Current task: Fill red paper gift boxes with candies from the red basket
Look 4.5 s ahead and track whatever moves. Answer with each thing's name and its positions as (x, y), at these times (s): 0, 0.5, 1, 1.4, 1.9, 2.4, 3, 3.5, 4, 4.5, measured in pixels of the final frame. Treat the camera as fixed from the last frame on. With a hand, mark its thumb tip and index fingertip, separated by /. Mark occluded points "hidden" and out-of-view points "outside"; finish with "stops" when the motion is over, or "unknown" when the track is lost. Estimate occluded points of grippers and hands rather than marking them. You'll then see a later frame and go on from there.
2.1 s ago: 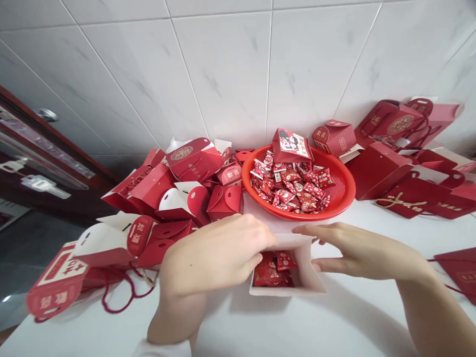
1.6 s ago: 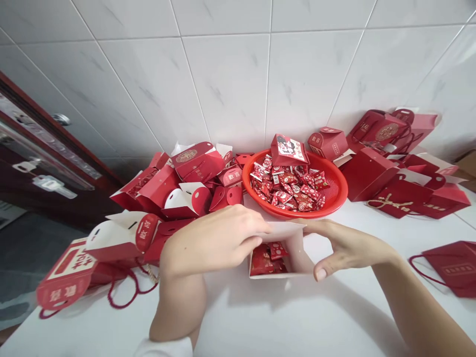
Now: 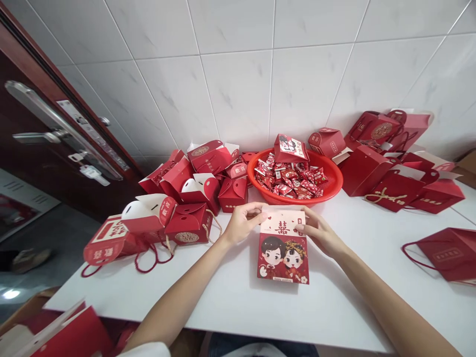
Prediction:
red gift box with cartoon wedding couple: (283, 247) (284, 250) (286, 252) (285, 250) (286, 254) (259, 243) (268, 250) (283, 234) (299, 233) (403, 233)
left hand: (271, 216)/(270, 210) (267, 218)/(273, 214) (274, 224)/(272, 220) (273, 223)/(274, 211) (284, 222)/(273, 235) (236, 196)/(239, 208) (249, 212)/(247, 215) (284, 222)/(286, 221) (302, 251)/(288, 218) (295, 252)/(292, 226)
right hand: (295, 224)/(288, 214) (292, 225)/(285, 217) (292, 225)/(285, 224) (298, 216)/(287, 221) (294, 220)/(285, 226) (306, 205)/(287, 217) (307, 211)/(293, 212) (298, 225)/(295, 206) (308, 217)/(301, 215) (435, 218)/(417, 209)

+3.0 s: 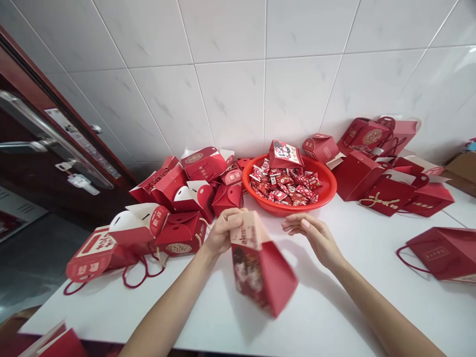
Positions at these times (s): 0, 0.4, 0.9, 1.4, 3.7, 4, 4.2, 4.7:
red gift box with cartoon wedding couple: (260, 264) (278, 241) (297, 240) (398, 237) (441, 223) stops
red gift box with window: (356, 176) (356, 176) (356, 176) (356, 176) (336, 239) (325, 251) (321, 254) (319, 257)
left hand: (243, 221)/(241, 224) (278, 231)/(281, 229) (298, 260)/(284, 225) (291, 261)/(288, 233) (297, 269)/(288, 229) (306, 256)/(288, 216) (301, 247)/(277, 211) (300, 251)/(290, 225)
right hand: (301, 219)/(288, 220) (293, 233)/(289, 214) (303, 225)/(296, 223) (428, 224)/(410, 214) (325, 203)/(334, 204) (286, 217)/(290, 226) (304, 194)/(308, 204) (307, 230)/(327, 239)

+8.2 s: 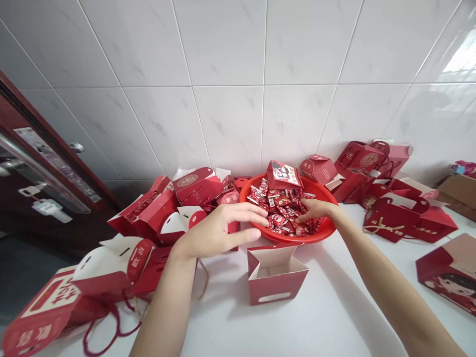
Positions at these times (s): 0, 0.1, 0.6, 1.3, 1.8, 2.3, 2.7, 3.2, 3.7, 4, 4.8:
handful of red wrapped candies: hidden hidden hidden hidden hidden hidden hidden (278, 208) (278, 200) stops
left hand: (262, 234)/(272, 229) (259, 223)/(267, 219) (262, 214)/(271, 215) (267, 222)/(271, 212) (268, 221)/(273, 216) (270, 221)/(274, 217) (269, 221)/(275, 218) (275, 217)/(280, 205) (279, 209)/(278, 195) (279, 204)/(269, 197) (276, 200)/(278, 201)
right hand: (297, 221)/(295, 206) (298, 223)/(296, 211) (301, 207)/(299, 207) (295, 224)/(290, 218) (298, 238)/(290, 230) (290, 239)/(290, 229) (297, 228)/(289, 228) (288, 205)/(279, 204) (290, 197)/(286, 195) (296, 195)/(290, 195) (290, 198)/(283, 196)

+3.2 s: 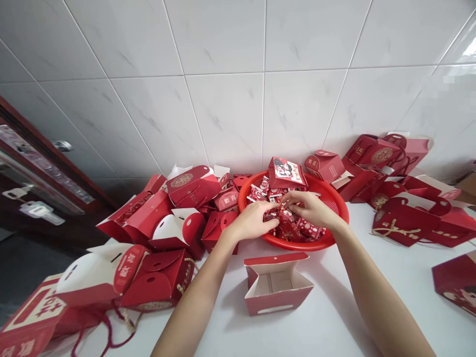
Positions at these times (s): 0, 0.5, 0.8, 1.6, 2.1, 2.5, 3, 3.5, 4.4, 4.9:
handful of red wrapped candies: (280, 210) (280, 202) (280, 201) (282, 201) (281, 199) (287, 200) (287, 202) (285, 202) (287, 197) (288, 202)
left hand: (276, 220)/(282, 206) (282, 212)/(280, 197) (281, 207)/(271, 199) (278, 202)/(280, 203) (284, 204)/(283, 200) (285, 204)/(282, 200) (286, 206)/(283, 206) (284, 204)/(273, 213) (278, 204)/(281, 204) (284, 210)/(280, 208)
right hand: (291, 207)/(282, 206) (294, 200)/(289, 197) (300, 197)/(293, 197) (293, 200)/(286, 198) (289, 194)/(285, 193) (293, 199)/(294, 197) (289, 203)/(286, 205) (290, 210)/(287, 206) (299, 210)/(293, 195) (293, 206)/(292, 189)

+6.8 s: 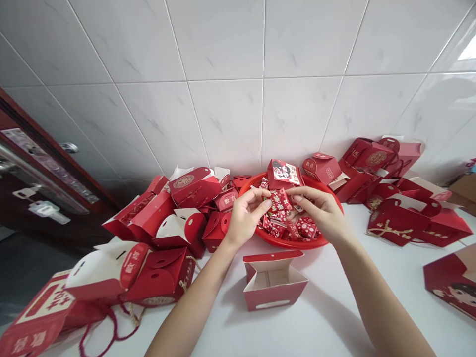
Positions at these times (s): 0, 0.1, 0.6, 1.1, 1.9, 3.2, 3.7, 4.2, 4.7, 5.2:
handful of red wrapped candies: (280, 202) (279, 203) (279, 201) (280, 202) (283, 202) (278, 205) (279, 207) (278, 205) (284, 212) (286, 253)
left hand: (275, 201)/(271, 197) (275, 201)/(272, 197) (286, 210)/(279, 197) (285, 211)/(277, 194) (282, 216)/(277, 192) (277, 200)/(277, 211) (286, 215)/(280, 205) (280, 210)/(268, 193) (245, 188)/(255, 200) (259, 285)/(256, 293)
right hand: (291, 196)/(286, 192) (286, 201)/(282, 201) (282, 206)/(283, 208) (280, 206)/(284, 214) (289, 200)/(294, 202) (277, 217)/(282, 215) (286, 207)/(290, 215) (286, 207)/(288, 209) (293, 205)/(294, 212) (298, 244)/(296, 250)

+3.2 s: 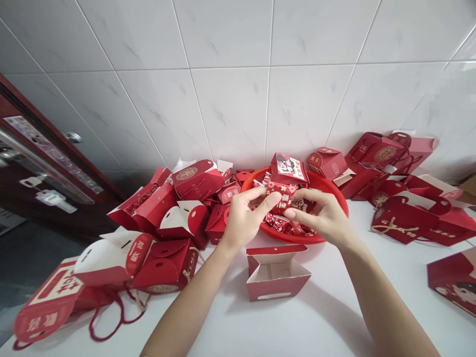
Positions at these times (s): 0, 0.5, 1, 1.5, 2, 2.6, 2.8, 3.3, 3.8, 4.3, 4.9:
handful of red wrapped candies: (283, 198) (283, 201) (282, 199) (288, 206) (290, 247) (285, 244) (278, 259) (276, 264) (282, 278) (273, 281) (275, 278)
left hand: (282, 194)/(281, 205) (290, 209)/(284, 199) (284, 203)/(272, 187) (249, 180)/(259, 193) (262, 277)/(259, 285) unknown
right hand: (281, 211)/(285, 209) (290, 200)/(294, 209) (290, 200)/(292, 203) (298, 199)/(299, 206) (302, 237)/(301, 243) (302, 241)/(297, 245) (298, 251)/(291, 257) (297, 253)/(289, 268) (295, 264)/(279, 277) (285, 269)/(275, 282) (296, 270)/(278, 279)

